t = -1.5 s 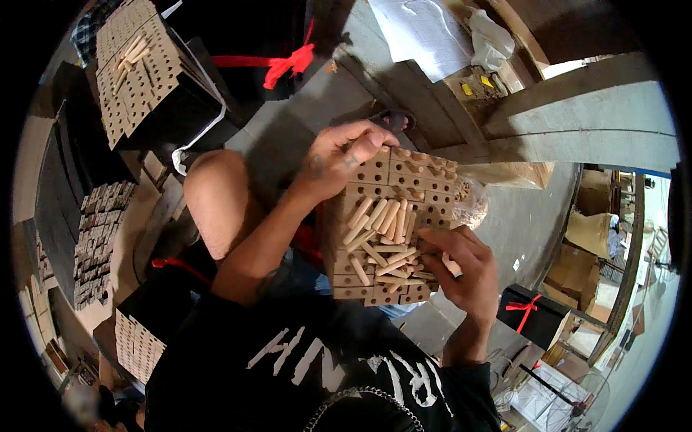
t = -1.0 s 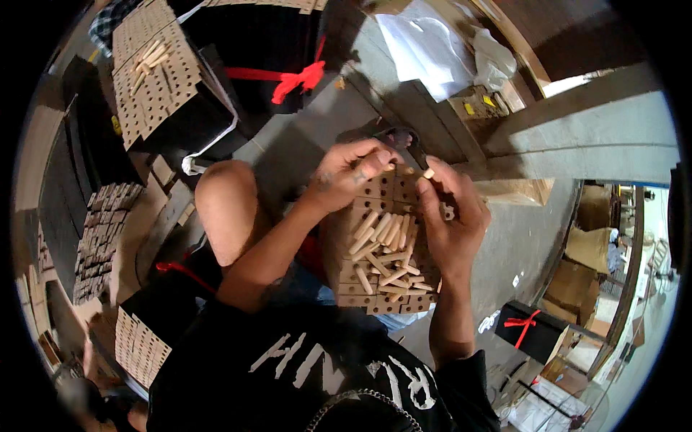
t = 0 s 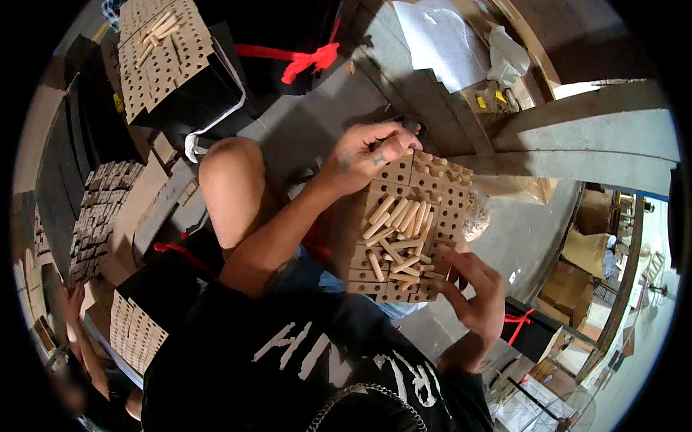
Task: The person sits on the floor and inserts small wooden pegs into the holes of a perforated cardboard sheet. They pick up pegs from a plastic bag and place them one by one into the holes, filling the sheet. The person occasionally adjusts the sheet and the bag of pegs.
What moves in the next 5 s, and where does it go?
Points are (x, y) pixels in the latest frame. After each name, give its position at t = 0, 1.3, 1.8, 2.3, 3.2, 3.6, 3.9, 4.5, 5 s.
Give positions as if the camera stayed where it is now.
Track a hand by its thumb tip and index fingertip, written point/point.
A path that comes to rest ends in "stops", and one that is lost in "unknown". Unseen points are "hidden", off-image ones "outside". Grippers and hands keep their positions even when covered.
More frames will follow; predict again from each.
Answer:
small wooden peg: hidden hidden hidden hidden (441, 205) (390, 161) stops
left hand: (404, 141)/(407, 150) (391, 124)/(407, 147) (391, 124)/(406, 145) (389, 121)/(406, 147) (391, 121)/(407, 146) (380, 115)/(399, 142) (379, 114)/(393, 146) (375, 112)/(401, 145) (376, 114)/(402, 145)
right hand: (442, 278)/(445, 240) (421, 164)/(425, 155) (410, 167)/(410, 150) (431, 256)/(434, 233) (445, 212)/(442, 193) (412, 167)/(410, 150) (406, 164)/(399, 138) (446, 206)/(460, 189) (426, 175)/(432, 164)

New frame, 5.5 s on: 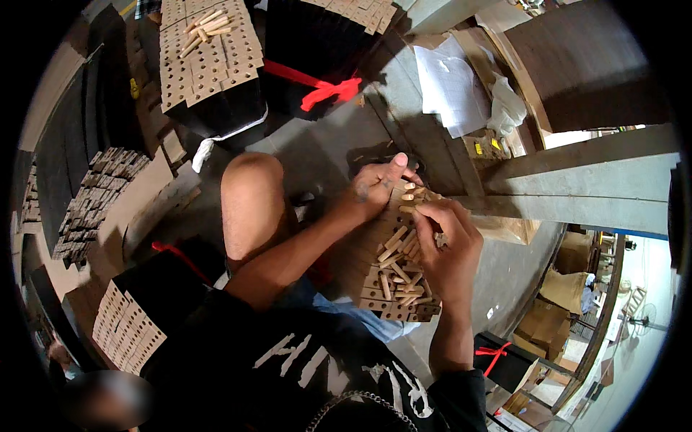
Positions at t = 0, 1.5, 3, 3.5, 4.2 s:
right hand: (419, 217)/(422, 208) (428, 211)/(435, 206) (444, 237)/(450, 224) (468, 229)/(471, 223) (459, 229)/(462, 226)

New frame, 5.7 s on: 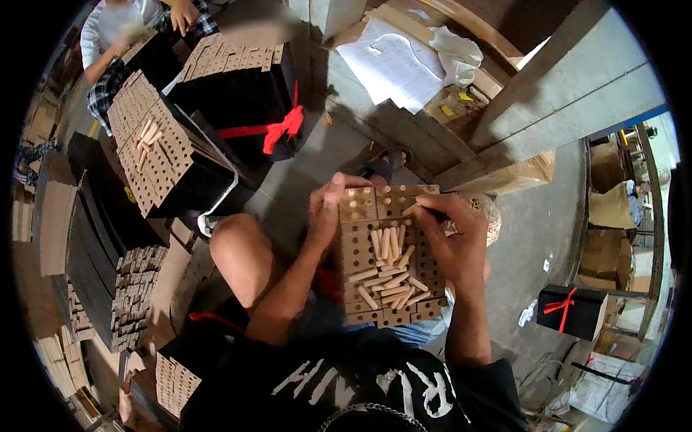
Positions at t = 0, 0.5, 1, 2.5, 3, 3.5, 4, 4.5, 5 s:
small wooden peg: hidden hidden hidden hidden (405, 229) (397, 208) (393, 206) hidden hidden
left hand: (335, 174)/(364, 186) (339, 172)/(368, 186) (336, 170)/(367, 184) (331, 177)/(356, 178) (335, 179)/(360, 180) (338, 179)/(361, 180) (336, 178)/(358, 179) (334, 181)/(352, 182) (323, 184)/(342, 184)
right hand: (422, 212)/(427, 201) (427, 233)/(411, 210) (422, 259)/(410, 234) (436, 219)/(430, 193) (411, 238)/(418, 205) (409, 211)/(408, 200) (410, 217)/(405, 208) (419, 245)/(411, 227) (449, 243)/(451, 220)

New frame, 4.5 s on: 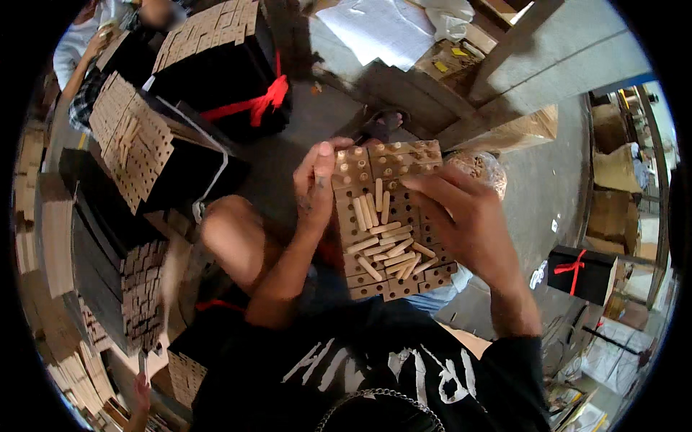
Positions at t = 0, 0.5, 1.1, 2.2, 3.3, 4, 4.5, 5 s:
small wooden peg: hidden (449, 192) (437, 173) hidden hidden hidden hidden hidden
small wooden peg: hidden hidden hidden hidden hidden (388, 210) (439, 199) (451, 178)
left hand: (323, 147)/(344, 146) (311, 152)/(333, 150) (317, 154)/(340, 152) (322, 151)/(342, 150) (329, 151)/(347, 155) (332, 149)/(350, 147) (323, 146)/(345, 140) (301, 153)/(327, 137)
right hand: (421, 208)/(411, 189) (454, 205)/(455, 180) (447, 183)/(450, 172) (442, 271)/(431, 246) (440, 197)/(434, 178) (393, 221)/(390, 194) (446, 199)/(444, 180) (458, 182)/(461, 173)

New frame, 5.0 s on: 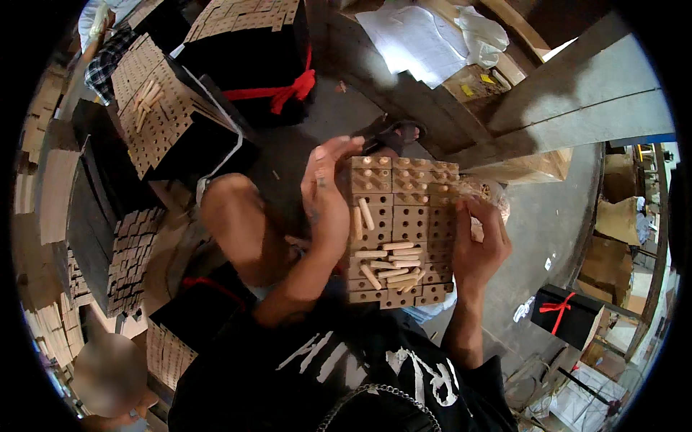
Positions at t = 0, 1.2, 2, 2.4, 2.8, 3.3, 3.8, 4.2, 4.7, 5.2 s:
bundle of perforated boards: (402, 231) (404, 236) (405, 229) (404, 228) (405, 223) (421, 233) (442, 257) (438, 249) (435, 249) (418, 241)
left hand: (320, 151)/(347, 140) (388, 243)/(389, 225) (357, 199)/(354, 191) (374, 204)/(388, 182) (347, 175)/(356, 163) (284, 166)/(278, 168) (320, 186)/(317, 185) (341, 202)/(339, 199) (338, 206)/(336, 204) (340, 196)/(337, 193)
right hand: (465, 207)/(470, 199) (398, 244)/(400, 219) (461, 219)/(463, 216) (460, 221)/(462, 212) (478, 230)/(483, 210) (472, 251)/(480, 236) (484, 276)/(488, 264) (472, 263)/(476, 252) (472, 257)/(474, 250) (475, 265)/(477, 259)

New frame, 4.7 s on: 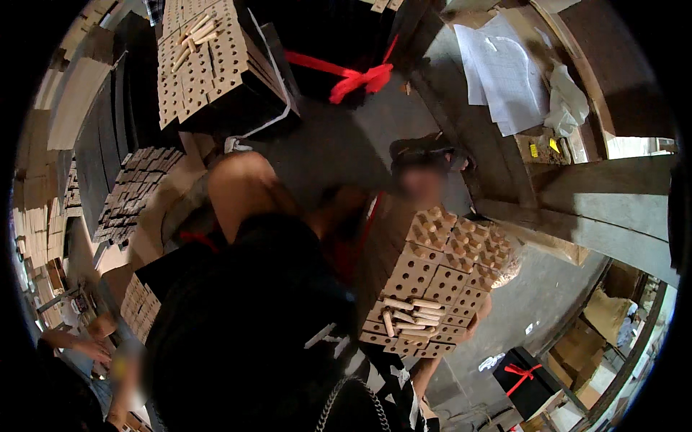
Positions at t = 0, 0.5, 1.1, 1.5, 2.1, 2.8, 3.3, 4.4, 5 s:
bundle of perforated boards: (438, 283) (424, 268) (432, 282) stops
small wooden peg: hidden hidden (399, 305) (426, 287) hidden hidden hidden hidden hidden
small wooden peg: hidden hidden hidden hidden hidden (385, 286) (362, 326) hidden hidden
left hand: (359, 204)/(357, 201) (364, 195)/(361, 190) (399, 285)/(407, 275) (417, 283)/(411, 279) (321, 184)/(366, 222) (335, 226)/(424, 227) (331, 242)/(434, 230) (387, 289)/(394, 277) (413, 262)/(425, 252)
right hand: (469, 305)/(473, 298) (469, 312)/(471, 306) (469, 337)/(490, 318) (433, 303)/(447, 289) (445, 276)/(454, 263) (396, 308)/(411, 289) (388, 337)/(371, 321) (433, 282)/(429, 262) (433, 298)/(430, 276)

